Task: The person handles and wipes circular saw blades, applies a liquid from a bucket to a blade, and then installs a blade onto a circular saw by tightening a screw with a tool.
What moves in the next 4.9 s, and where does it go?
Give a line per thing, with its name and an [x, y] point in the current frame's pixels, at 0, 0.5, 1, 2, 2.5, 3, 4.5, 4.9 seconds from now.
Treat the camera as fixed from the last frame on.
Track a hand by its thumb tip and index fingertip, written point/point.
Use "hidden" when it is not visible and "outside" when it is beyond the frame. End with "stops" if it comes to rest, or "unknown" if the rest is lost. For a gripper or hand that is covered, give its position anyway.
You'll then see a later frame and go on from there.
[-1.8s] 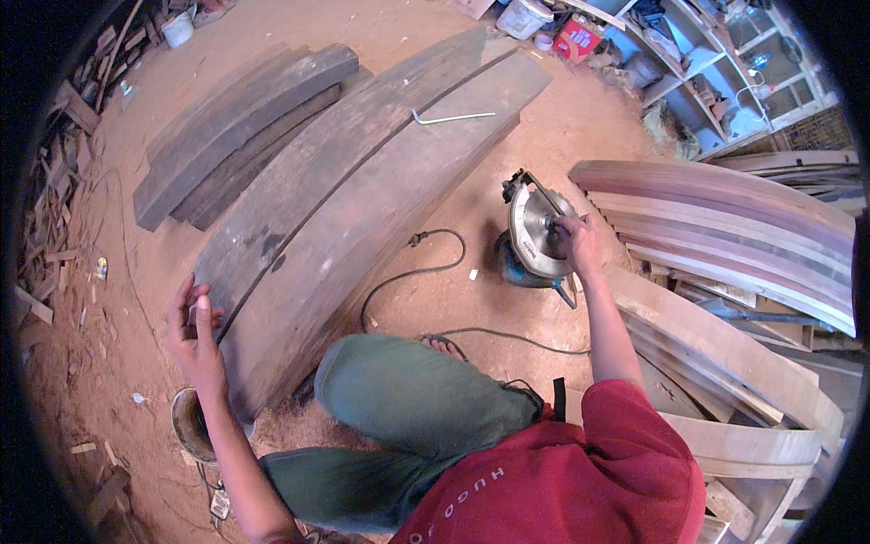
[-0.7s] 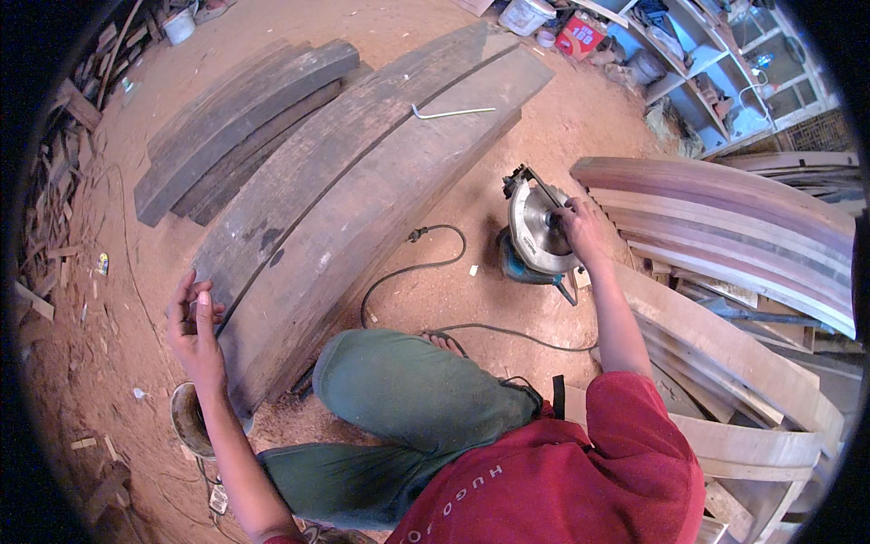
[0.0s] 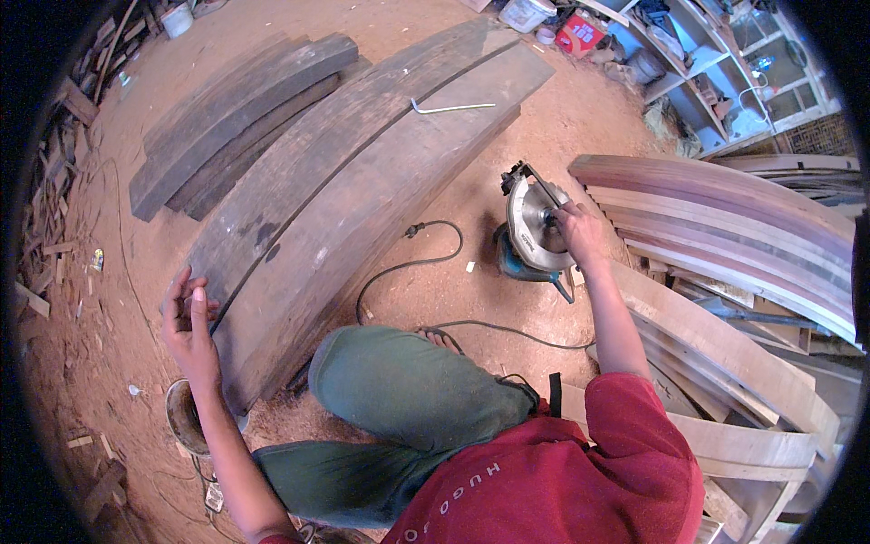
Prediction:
left hand: [196, 291]/[186, 270] [195, 291]/[186, 270] [195, 292]/[186, 270] [211, 285]/[201, 265] [218, 284]/[206, 264] [216, 280]/[203, 261] [210, 278]/[199, 260] [211, 275]/[201, 254]
right hand: [564, 221]/[559, 218] [563, 219]/[558, 212] [558, 214]/[567, 218] [560, 208]/[570, 214] [558, 209]/[569, 213] [560, 205]/[574, 210] [452, 186]/[454, 175] [451, 183]/[452, 175]

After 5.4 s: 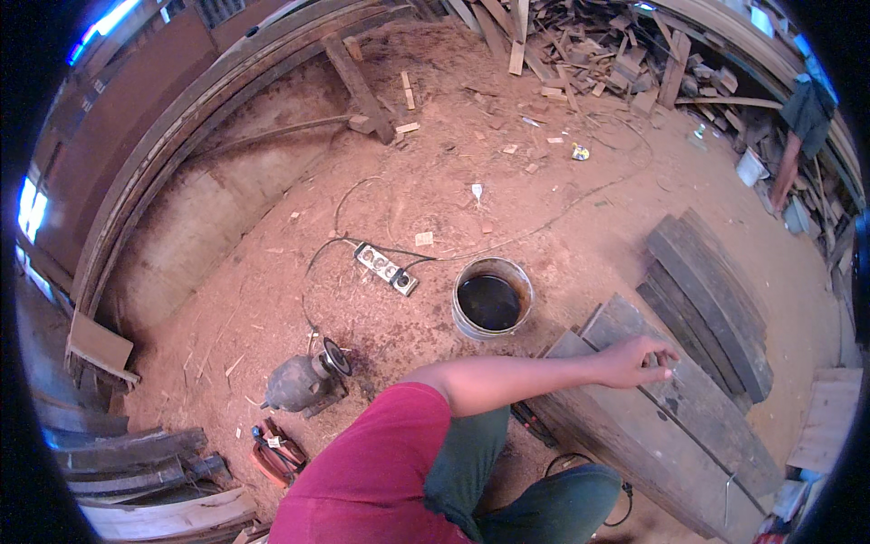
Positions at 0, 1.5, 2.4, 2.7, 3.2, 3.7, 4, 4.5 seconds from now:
L-shaped metal wrench: [727, 502] [727, 502] outside outside stops
left hand: [666, 376]/[674, 358] [699, 528]/[704, 522] outside outside outside stops
right hand: [674, 515]/[676, 512] outside outside outside stops

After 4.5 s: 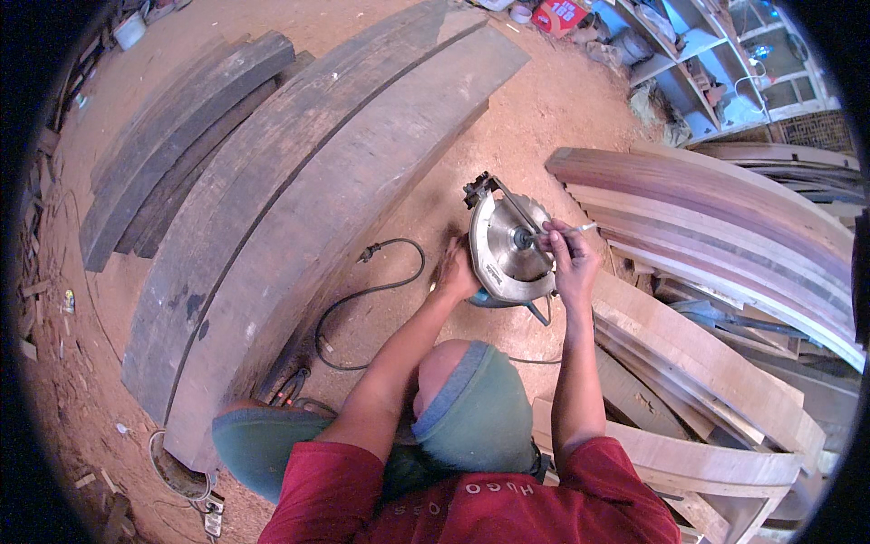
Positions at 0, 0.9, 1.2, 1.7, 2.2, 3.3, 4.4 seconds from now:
teal and silver circular saw: [508, 248] [508, 247] [509, 247] [508, 247] [507, 245] [505, 245] [554, 241]
L-shaped metal wrench: [560, 233] [550, 250] [546, 249] [542, 254] [525, 256] [528, 255] [559, 524]
left hand: [489, 260]/[484, 237] [490, 264]/[481, 237] [490, 265]/[480, 239] [490, 265]/[478, 235] [490, 263]/[479, 234] [488, 260]/[479, 236] [535, 282]/[525, 275]
right hand: [555, 233]/[552, 228] [560, 263]/[559, 254] [554, 263]/[554, 256] [546, 265]/[548, 257] [526, 260]/[518, 259] [527, 257]/[520, 259] [550, 523]/[556, 526]

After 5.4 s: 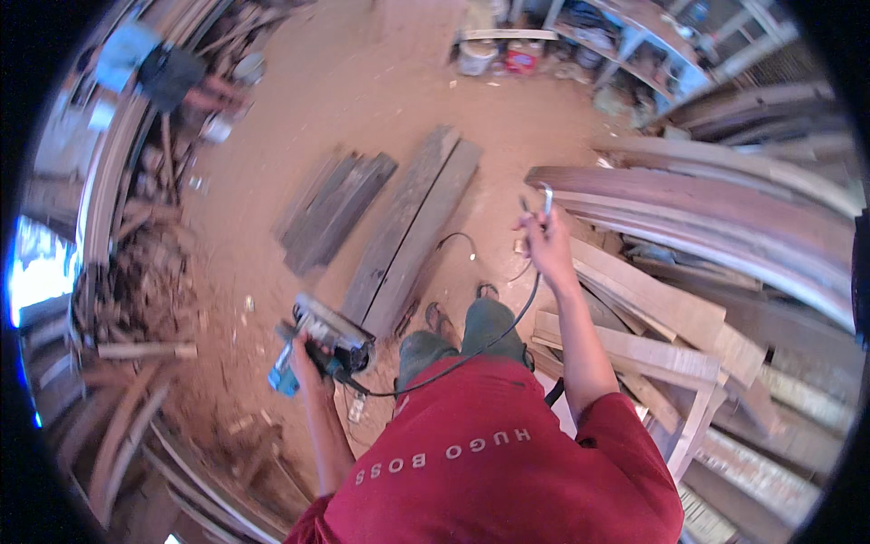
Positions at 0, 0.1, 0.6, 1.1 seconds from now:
teal and silver circular saw: [324, 345] [325, 349] [413, 307] [383, 255]
L-shaped metal wrench: [548, 207] [451, 219] [462, 365] [534, 156]
left hand: [299, 332]/[310, 340] [297, 333]/[316, 340] [397, 301]/[403, 297] [388, 258]/[385, 264]
right hand: [530, 223]/[531, 228] [451, 255]/[456, 255] [480, 363]/[481, 347] [558, 158]/[555, 167]

